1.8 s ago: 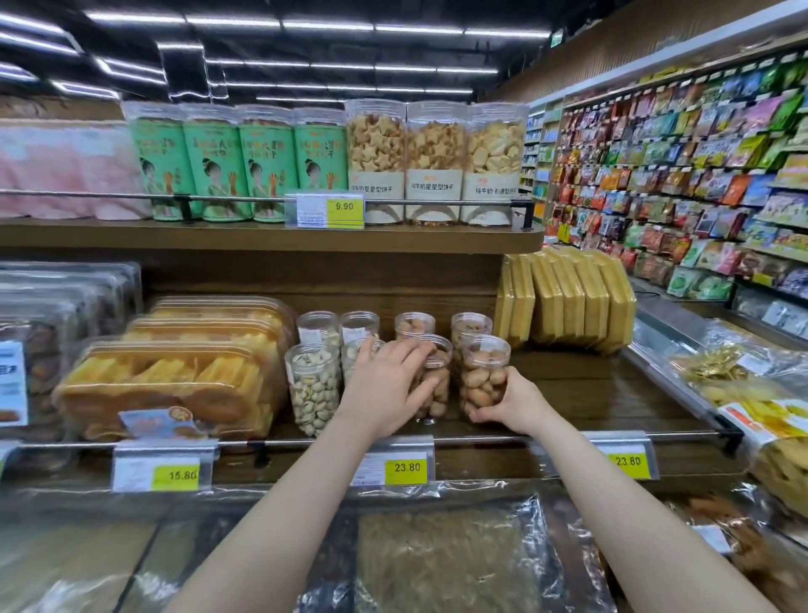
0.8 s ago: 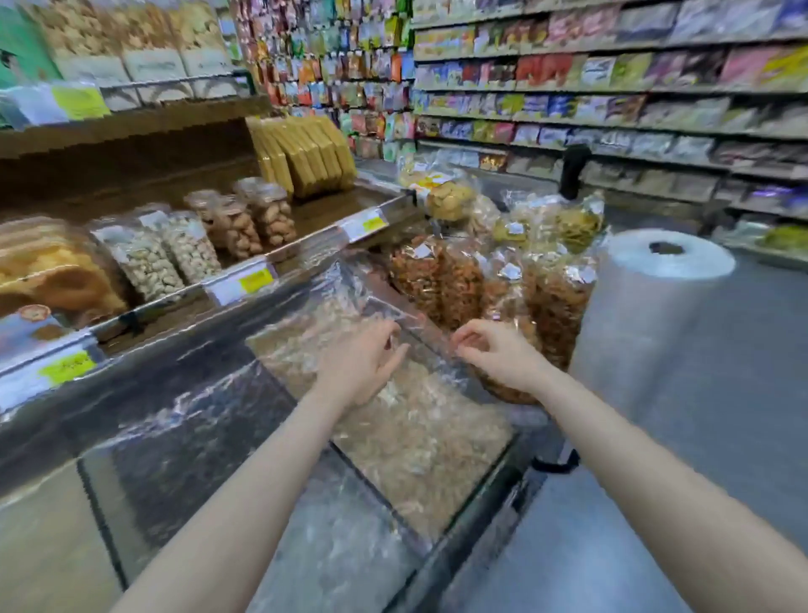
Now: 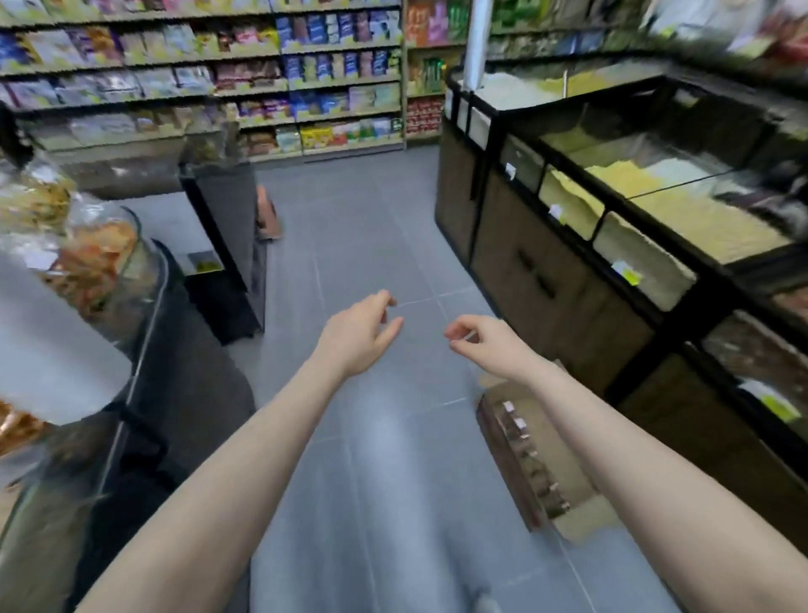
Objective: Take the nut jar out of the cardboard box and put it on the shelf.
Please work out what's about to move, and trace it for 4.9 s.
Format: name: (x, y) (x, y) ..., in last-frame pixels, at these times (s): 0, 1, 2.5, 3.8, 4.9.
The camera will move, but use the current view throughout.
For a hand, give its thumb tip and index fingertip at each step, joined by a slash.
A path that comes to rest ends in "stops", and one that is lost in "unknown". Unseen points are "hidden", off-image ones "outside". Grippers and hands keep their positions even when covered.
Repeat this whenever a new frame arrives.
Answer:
clear jar of brown nuts: hidden (537, 479) (537, 479) (540, 481) (637, 309)
clear jar of brown nuts: hidden (587, 357) (544, 504) (519, 436) (580, 272)
left hand: (399, 313)/(391, 300) (592, 268)/(594, 265) (537, 435)/(543, 432) (531, 435)/(529, 428) (592, 278)/(581, 269)
right hand: (453, 342)/(447, 338) (634, 320)/(636, 311) (538, 493)/(569, 492) (535, 475)/(562, 477) (618, 317)/(654, 291)

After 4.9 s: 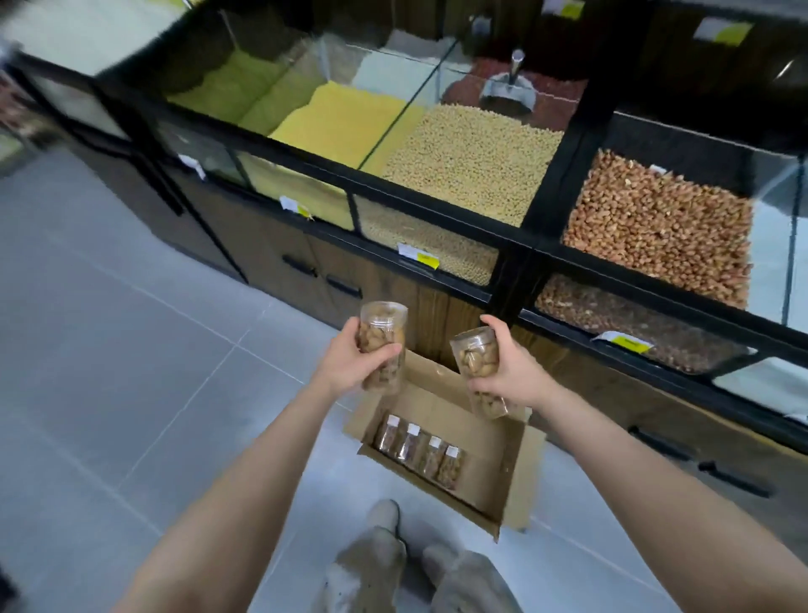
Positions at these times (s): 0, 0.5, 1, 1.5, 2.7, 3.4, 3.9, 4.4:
clear jar of brown nuts: (481, 372) (324, 408) outside hidden hidden hidden hidden hidden
clear jar of brown nuts: (381, 345) (203, 504) outside hidden hidden hidden hidden hidden
left hand: (401, 349)/(378, 332) (228, 511)/(182, 500) unknown
right hand: (464, 389)/(477, 315) (315, 449)/(276, 349) outside unknown

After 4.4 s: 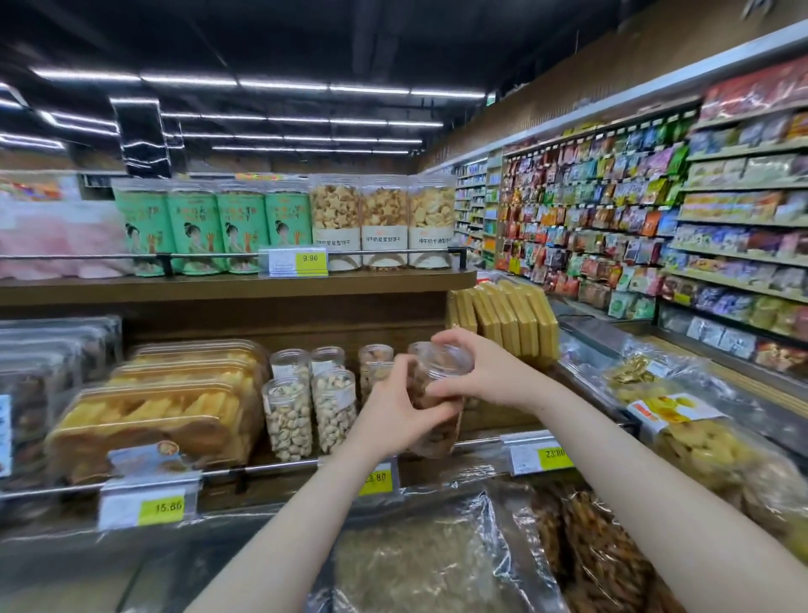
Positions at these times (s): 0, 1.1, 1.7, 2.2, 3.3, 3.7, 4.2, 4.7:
clear jar of brown nuts: (437, 397) (514, 368) (504, 385) (504, 385) hidden hidden hidden hidden
left hand: (463, 404)/(432, 364) (462, 380)/(456, 349) (462, 497)/(454, 472) unknown
right hand: (422, 386)/(427, 339) (499, 358)/(522, 328) (538, 458)/(538, 455) unknown

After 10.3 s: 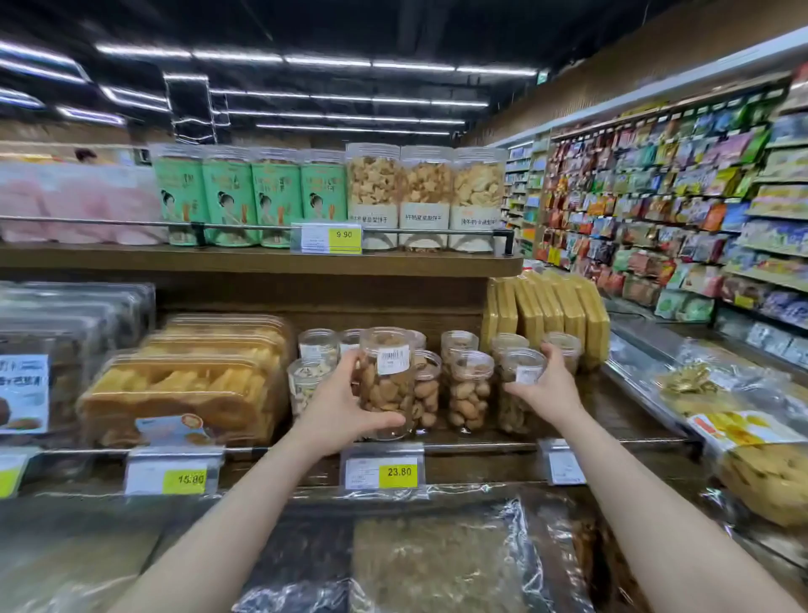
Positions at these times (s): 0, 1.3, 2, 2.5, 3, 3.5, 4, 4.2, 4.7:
labelled clear jar of almonds: (386, 382) (574, 393) (567, 404) stops
left hand: (403, 416)/(375, 355) (470, 392)/(471, 359) (515, 442)/(499, 421) unknown
right hand: (502, 385)/(542, 344) (567, 387)/(577, 356) (688, 466)/(682, 459) unknown

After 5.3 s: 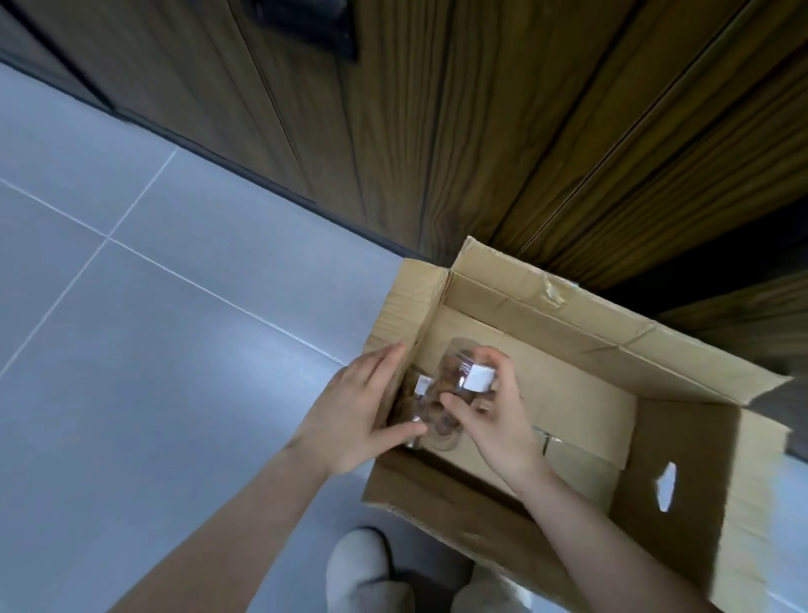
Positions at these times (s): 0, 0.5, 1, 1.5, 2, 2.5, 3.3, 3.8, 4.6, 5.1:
clear jar of dark round nuts: (456, 392) (330, 357) (292, 359) outside hidden hidden hidden hidden hidden hidden
labelled clear jar of tan nuts: (414, 404) (414, 404) (414, 411) (538, 420) hidden hidden hidden hidden hidden hidden
left hand: (428, 426)/(404, 340) (356, 402)/(327, 342) (313, 390)/(290, 350) outside unknown
right hand: (440, 400)/(464, 352) (444, 362)/(450, 329) (405, 386)/(424, 365) (504, 424)/(503, 296) unknown

